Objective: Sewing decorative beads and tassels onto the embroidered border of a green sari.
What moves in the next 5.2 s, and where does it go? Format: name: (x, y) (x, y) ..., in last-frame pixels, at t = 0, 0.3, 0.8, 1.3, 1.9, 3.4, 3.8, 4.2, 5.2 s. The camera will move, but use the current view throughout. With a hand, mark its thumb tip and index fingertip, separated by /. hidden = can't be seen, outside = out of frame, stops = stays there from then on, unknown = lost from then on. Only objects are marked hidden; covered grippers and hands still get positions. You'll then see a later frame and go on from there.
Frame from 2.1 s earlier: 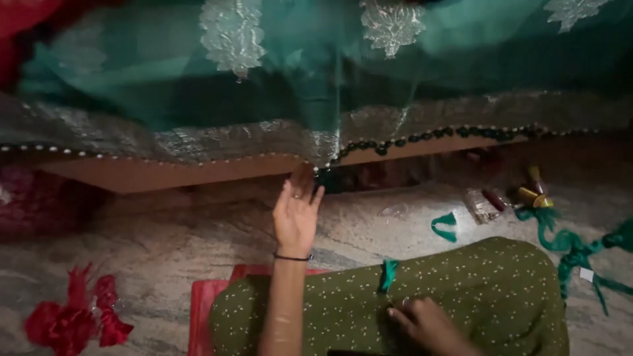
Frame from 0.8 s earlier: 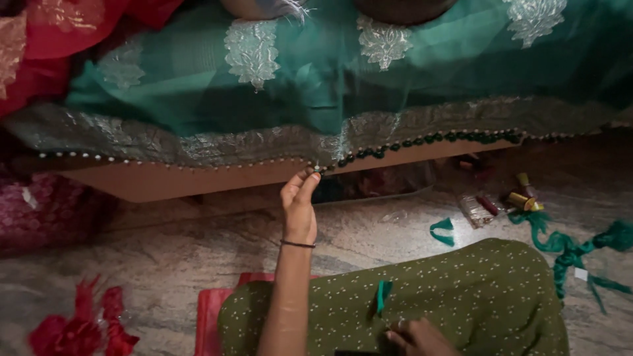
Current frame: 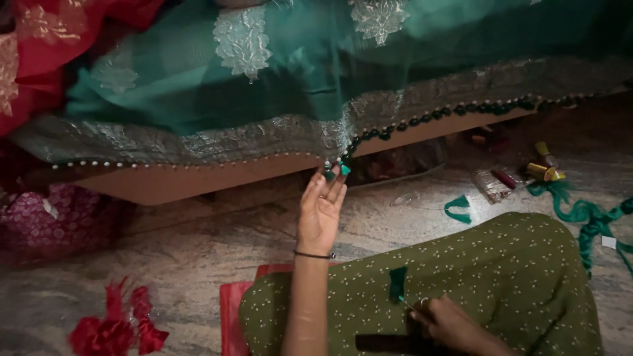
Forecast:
green sari with silver border: (326, 77) (326, 76) (328, 76) (332, 74) (334, 69) (305, 101) (305, 102) (305, 100) (320, 92)
left hand: (316, 182)/(322, 168) (324, 178)/(326, 170) (327, 174)/(325, 173) (316, 175)/(317, 167) (320, 163)/(322, 157) (327, 212)/(326, 213) (329, 213)/(327, 214) (329, 213)/(328, 215) (352, 211)/(352, 189)
right hand: (413, 313)/(418, 322) (425, 321)/(426, 319) (419, 321)/(419, 319) (419, 316)/(423, 293) (418, 311)/(419, 302) (344, 204)/(339, 199) (341, 201)/(335, 197) (343, 204)/(335, 198) (350, 214)/(354, 208)

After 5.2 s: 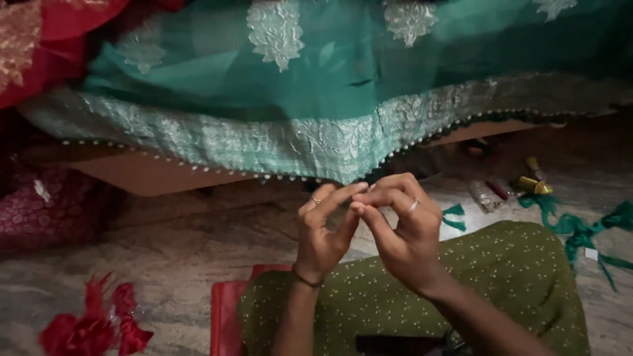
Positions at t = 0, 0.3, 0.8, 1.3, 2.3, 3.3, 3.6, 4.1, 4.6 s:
green silk thread tassel: hidden (351, 210) (343, 201) (333, 198) (337, 206) (353, 198) (353, 201) (353, 192) (349, 202)
thin metal needle: hidden hidden hidden hidden hidden (358, 231) (360, 240) (373, 209) (371, 216)
left hand: (358, 202)/(360, 180) (348, 199)/(353, 190) (329, 193)/(342, 177) (327, 193)/(344, 185) (330, 194)/(321, 191) (328, 193)/(334, 182) (345, 193)/(361, 191) (337, 190)/(351, 188) (338, 205)/(334, 200)
right hand: (357, 204)/(362, 198) (349, 188)/(342, 175) (333, 169)/(328, 163) (335, 152)/(328, 150) (350, 260)/(343, 249) (358, 204)/(348, 212) (363, 207)/(352, 215) (386, 215)/(375, 224) (385, 220)/(377, 233)

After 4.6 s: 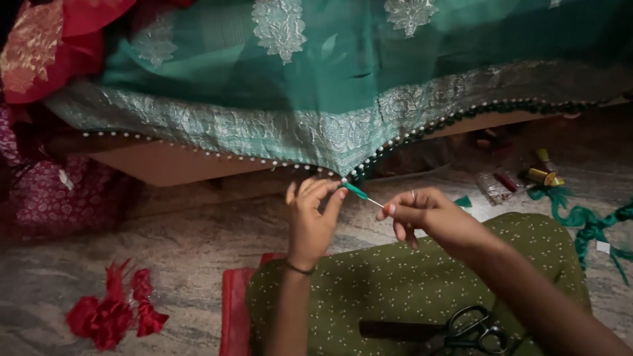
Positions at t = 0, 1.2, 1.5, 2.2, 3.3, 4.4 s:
green silk thread tassel: (355, 191) (356, 186) (356, 186) (348, 186) (352, 189) (342, 186)
thin metal needle: (376, 203) (360, 218) (358, 213) (353, 217) (355, 214) (342, 210)
dark brown comb: (405, 330) (405, 330) (405, 330) (405, 330) (405, 330) (366, 219)
left hand: (343, 191)/(339, 187) (346, 188)/(354, 177) (352, 181)/(360, 175) (352, 198)/(354, 196) (350, 186)/(361, 181) (331, 176)/(341, 176)
right hand: (390, 207)/(381, 219) (358, 195)/(349, 200) (357, 194)/(347, 199) (363, 181)/(356, 180) (353, 199)/(345, 198) (394, 227)/(368, 208)

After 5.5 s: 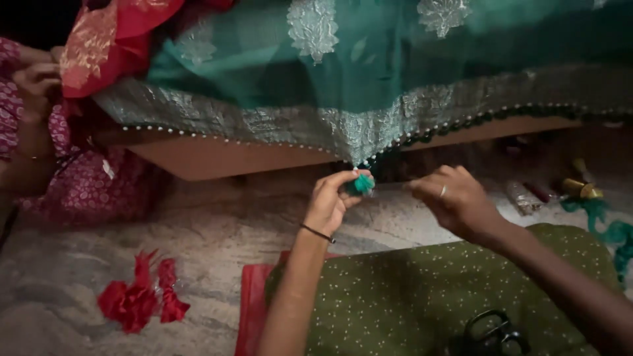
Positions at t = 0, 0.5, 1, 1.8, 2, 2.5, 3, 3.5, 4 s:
green sari with silver border: (366, 77) (376, 78) (372, 79) (382, 71) (371, 71) (362, 63) (361, 62) (355, 60) (360, 62)
green silk thread tassel: (362, 184) (378, 177) (370, 190) (374, 185) (368, 173) (370, 181) (359, 180) (352, 178) (353, 177)
dark brown comb: (410, 187) (428, 185) (461, 210) (423, 271) stops
thin silver thread strand: hidden hidden hidden hidden hidden hidden hidden outside (372, 30)
left hand: (351, 172)/(363, 171) (367, 177)/(368, 171) (368, 181)/(377, 180) (378, 190)/(377, 190) (364, 189)/(360, 181) (370, 181)/(379, 180) (364, 185)/(366, 182) (356, 183)/(362, 184) (356, 183)/(361, 184)
right hand: (418, 197)/(408, 182) (409, 175)/(398, 174) (416, 196)/(399, 190) (377, 174)/(375, 172) (374, 178)/(366, 180) (373, 190)/(360, 190) (389, 21)/(378, 18) outside (411, 62)/(419, 47)

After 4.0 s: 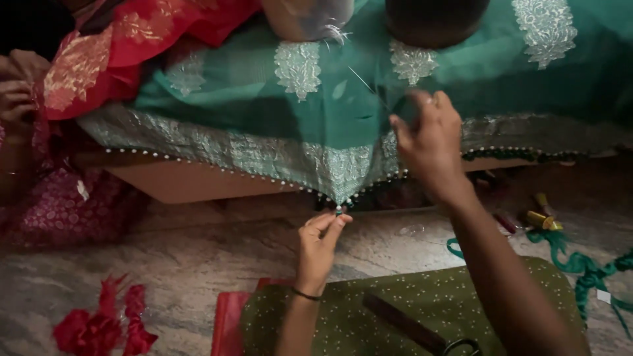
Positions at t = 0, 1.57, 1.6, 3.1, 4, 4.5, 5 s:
green sari with silver border: (351, 107) (352, 102) (351, 103) (348, 120) (349, 109) (339, 103) (337, 110)
green silk thread tassel: (339, 214) (342, 209) (343, 209) (343, 215) (340, 215) (334, 217) (327, 220)
thin silver thread strand: (364, 82) hidden hidden hidden hidden hidden (341, 218)
left hand: (342, 220)/(346, 221) (345, 215)/(346, 214) (345, 215)/(345, 214) (344, 219)/(346, 218) (342, 226)/(345, 224) (332, 223)/(330, 220) (329, 225)/(337, 227)

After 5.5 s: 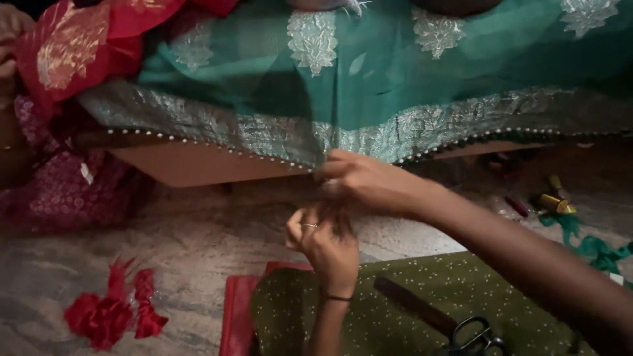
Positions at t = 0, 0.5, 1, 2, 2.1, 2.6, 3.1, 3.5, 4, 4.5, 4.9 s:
green sari with silver border: (356, 87) (357, 86) (350, 93) (351, 92) (347, 95) (350, 95) (354, 91) (344, 96) (346, 105) (352, 106) (369, 102)
green silk thread tassel: (346, 204) (344, 203) (343, 206) (343, 205) (341, 207) (336, 208) (335, 207) (334, 207) (339, 207) (344, 208) (363, 199)
thin silver thread strand: (357, 204) (352, 206) (345, 207) (348, 209) (348, 212) (348, 209) (342, 209) (339, 209) (344, 209) (349, 210) (369, 204)
left hand: (343, 211)/(337, 201) (348, 212)/(352, 210) (344, 215)/(344, 212) (346, 216)/(353, 214) (344, 215)/(351, 214) (340, 215)/(345, 216) (334, 221)/(330, 210) (336, 217)/(341, 214) (333, 214)/(328, 206) (345, 218)/(353, 217) (366, 208)/(361, 203)
right hand: (341, 203)/(337, 196) (371, 207)/(362, 195) (357, 216)/(346, 201) (352, 217)/(349, 211) (354, 218)/(351, 214) (377, 214)/(362, 202) (320, 200)/(319, 190) (342, 215)/(339, 208) (317, 197)/(315, 189) (359, 220)/(352, 209) (385, 220)/(373, 208)

